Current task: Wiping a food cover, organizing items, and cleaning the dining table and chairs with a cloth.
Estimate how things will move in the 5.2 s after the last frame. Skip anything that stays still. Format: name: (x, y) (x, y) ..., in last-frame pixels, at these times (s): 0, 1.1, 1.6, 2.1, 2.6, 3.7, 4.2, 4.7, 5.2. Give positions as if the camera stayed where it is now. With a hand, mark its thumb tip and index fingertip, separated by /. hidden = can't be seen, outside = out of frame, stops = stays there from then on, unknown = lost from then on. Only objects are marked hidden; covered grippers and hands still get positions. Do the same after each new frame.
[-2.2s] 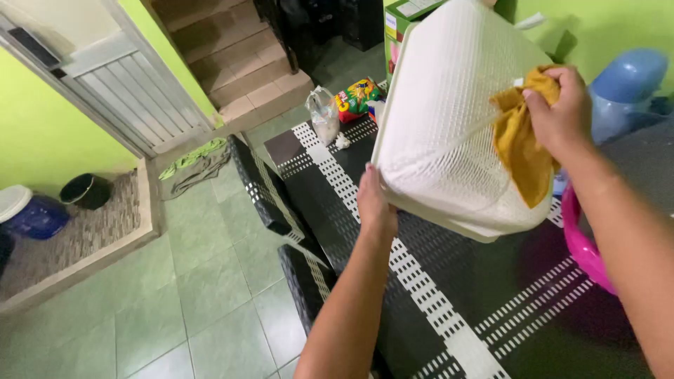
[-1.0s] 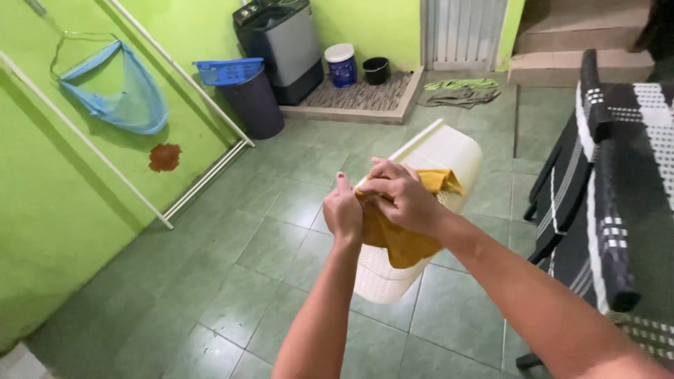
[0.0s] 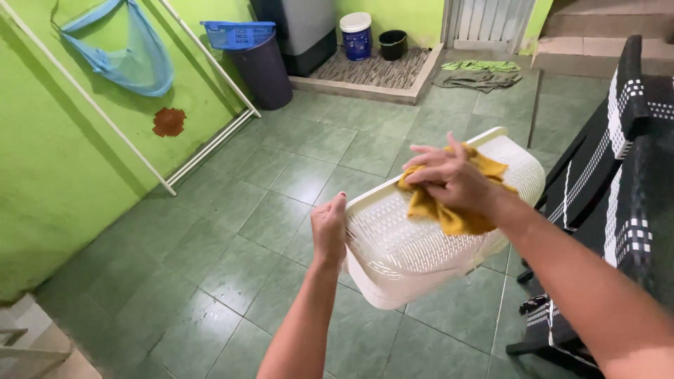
white mesh food cover: (432, 226) (405, 223) (420, 221) (395, 219) (396, 209) (387, 216) (377, 230) (389, 203) (395, 209)
yellow cloth: (455, 195) (465, 180) (419, 208) (460, 157) (400, 202) (451, 168) (453, 173) (452, 155) (387, 171)
left hand: (339, 194)/(343, 217) (338, 178)/(353, 211) (346, 185)/(361, 206) (303, 214)/(315, 227) (318, 180)/(347, 200) (290, 206)/(305, 214) (288, 216)/(303, 234) (316, 165)/(338, 176) (323, 164)/(335, 164)
right hand: (422, 188)/(411, 186) (439, 157)/(436, 143) (362, 213)/(354, 204) (443, 138)/(444, 132) (354, 203)/(354, 192) (426, 139)/(419, 135) (426, 146)/(431, 137) (409, 129)/(408, 118) (363, 174)/(368, 158)

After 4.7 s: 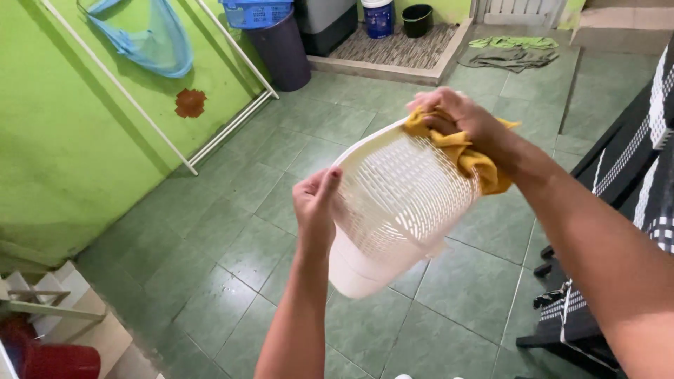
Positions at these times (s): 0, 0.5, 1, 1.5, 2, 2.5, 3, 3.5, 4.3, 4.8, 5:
white mesh food cover: (400, 205) (407, 209) (373, 156) (323, 160) (343, 177) (362, 189) (395, 188) (396, 217) (422, 176) (397, 178) (481, 196)
yellow cloth: (469, 153) (398, 172) (465, 117) (386, 216) (342, 164) (476, 198) (501, 124) (423, 181) (501, 157) (486, 140) (378, 132)
left hand: (321, 167)/(345, 177) (330, 163)/(344, 162) (245, 158)/(270, 137) (233, 191)/(252, 170) (257, 171)/(276, 159) (248, 190)/(266, 174) (261, 174)/(280, 160) (315, 168)/(334, 196) (301, 194)/(318, 204) (335, 226)/(303, 199) (370, 219)/(358, 203)
right hand: (422, 125)/(421, 113) (372, 176)/(377, 158) (427, 116)/(431, 88) (368, 241)/(377, 227) (316, 177)/(320, 139) (462, 166)/(453, 158) (487, 81)/(472, 67) (373, 176)/(361, 167) (456, 169)/(463, 178) (514, 92)/(519, 102) (356, 129)/(359, 123)

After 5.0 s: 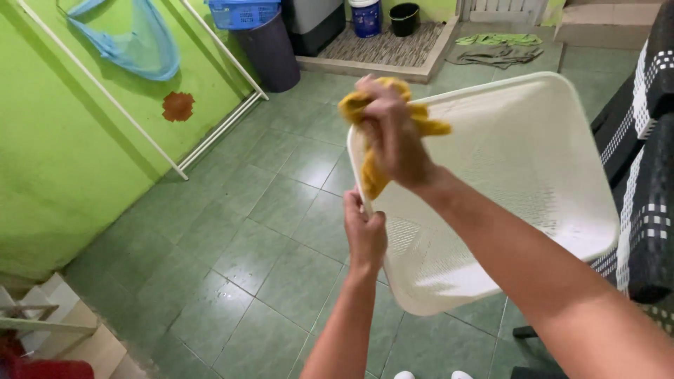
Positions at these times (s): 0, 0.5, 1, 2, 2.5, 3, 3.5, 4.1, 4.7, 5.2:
white mesh food cover: (484, 189) (433, 201) (462, 177) (439, 166) (430, 140) (361, 148) (373, 130) (413, 178) (377, 227) (365, 235)
yellow cloth: (384, 121) (476, 103) (486, 126) (433, 182) (385, 220) (425, 230) (351, 243) (349, 225) (393, 218) (449, 212)
left hand: (374, 209)/(363, 193) (329, 219)/(325, 202) (348, 201)/(344, 179) (342, 189)/(340, 175) (346, 175)/(343, 167) (273, 165)/(270, 156) (300, 144)/(296, 144) (318, 199)/(324, 196) (304, 148)/(328, 189) (312, 188)/(314, 205)
right hand: (362, 118)/(366, 112) (477, 89)/(486, 73) (473, 131)/(474, 111) (420, 182)/(412, 162) (374, 215)/(366, 208) (422, 222)/(427, 218) (354, 256)/(346, 232) (353, 233)/(334, 203) (392, 198)/(384, 174) (444, 188)/(428, 170)

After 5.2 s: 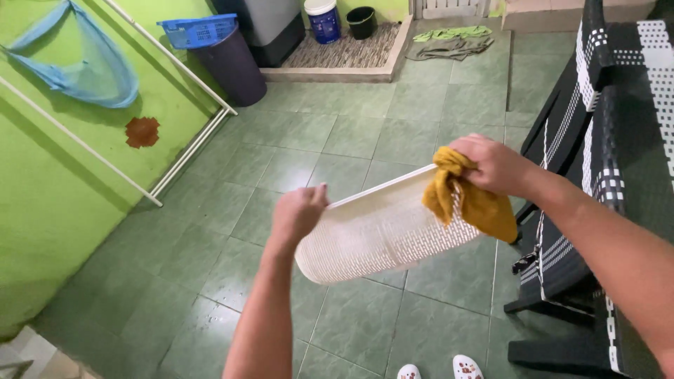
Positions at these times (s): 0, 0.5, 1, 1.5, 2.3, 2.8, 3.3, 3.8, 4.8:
white mesh food cover: (384, 226) (405, 214) (381, 250) (378, 208) (424, 141) outside outside outside outside
yellow cloth: (469, 195) (460, 177) (429, 210) (484, 148) (527, 151) outside outside outside outside
left hand: (324, 184)/(325, 203) (308, 161)/(346, 190) (377, 168)/(375, 194) (264, 164)/(284, 170) (325, 156)/(351, 145) (504, 112)/(530, 101) (586, 102)/(609, 85) (598, 93)/(616, 72) outside
right hand: (461, 172)/(444, 155) (453, 155)/(439, 144) (398, 183)/(384, 163) (485, 142)/(470, 123) (521, 167)/(522, 146) outside outside outside outside

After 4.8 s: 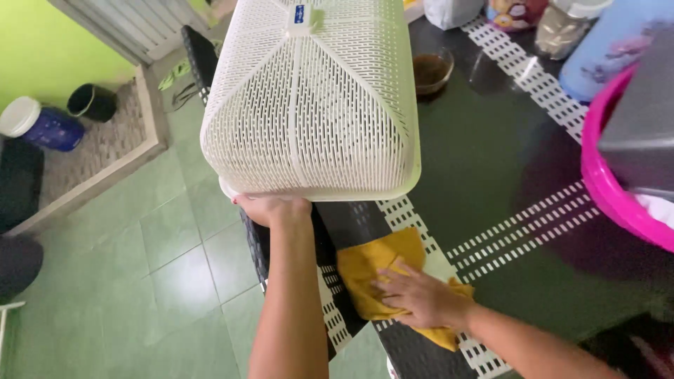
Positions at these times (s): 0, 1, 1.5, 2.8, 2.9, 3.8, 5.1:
white mesh food cover: (313, 95) (298, 82) (295, 75) (387, 88) (418, 92) (463, 134) (465, 134)
yellow cloth: (390, 279) (376, 228) (376, 228) (376, 228) (376, 228) (376, 228) (327, 282)
small glass bowl of brown sauce: (431, 72) (431, 72) (451, 86) (483, 138) hidden hidden hidden
left hand: (234, 192)/(246, 164) (230, 179)/(244, 152) (226, 175)/(238, 148) (303, 171)/(321, 149) (332, 172)/(350, 144) (396, 179)/(390, 176) (277, 187)/(280, 184)
right hand: (398, 313)/(378, 292) (395, 182)/(394, 183) (448, 126)/(455, 119) (523, 85)/(509, 83) (544, 88)/(532, 81) (468, 141)/(500, 115) (338, 296)/(344, 271)

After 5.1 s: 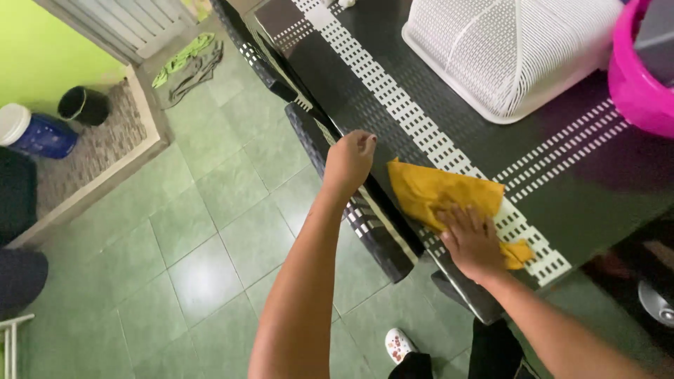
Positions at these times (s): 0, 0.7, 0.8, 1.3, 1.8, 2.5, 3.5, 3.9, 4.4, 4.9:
yellow cloth: (451, 202) (397, 156) (376, 149) (290, 98) (276, 82) (271, 67) stops
left hand: (374, 137)/(371, 138) (307, 111)/(308, 111) (291, 104)/(294, 106) (256, 52)/(259, 55) (277, 11)/(283, 12) outside outside outside outside outside
right hand: (442, 237)/(440, 213) (382, 164)/(404, 142) (360, 155)/(383, 135) (286, 118)/(301, 94) (298, 92)/(306, 91) outside outside outside outside (432, 48)/(433, 64)

